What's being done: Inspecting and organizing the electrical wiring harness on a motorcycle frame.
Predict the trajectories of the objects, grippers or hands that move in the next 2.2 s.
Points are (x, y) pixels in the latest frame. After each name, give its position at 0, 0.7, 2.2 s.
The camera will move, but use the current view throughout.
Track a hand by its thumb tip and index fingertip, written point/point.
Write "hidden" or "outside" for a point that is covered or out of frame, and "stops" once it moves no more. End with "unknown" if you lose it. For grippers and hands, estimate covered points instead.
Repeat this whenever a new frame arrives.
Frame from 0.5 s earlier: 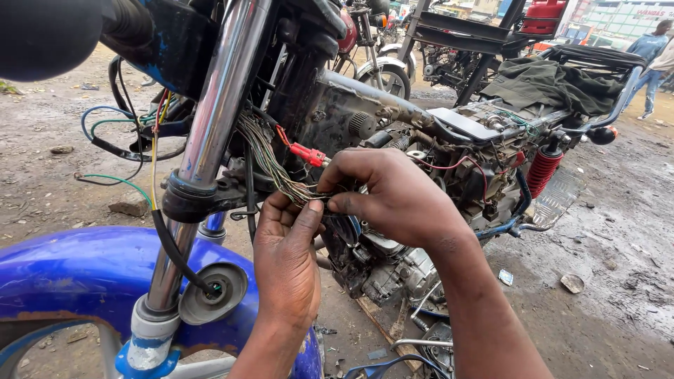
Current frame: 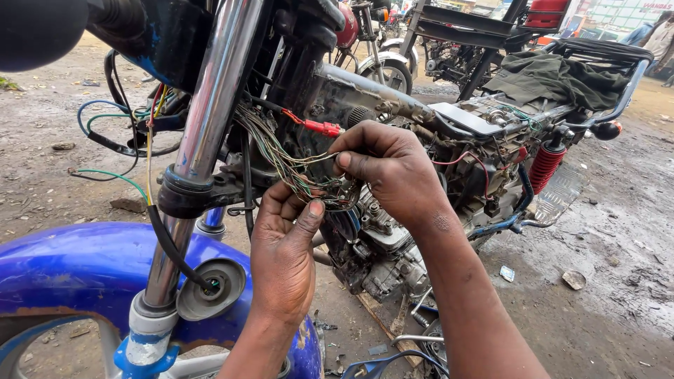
right hand: (338, 162)/(333, 155) (339, 172)/(327, 170) (345, 164)/(330, 163)

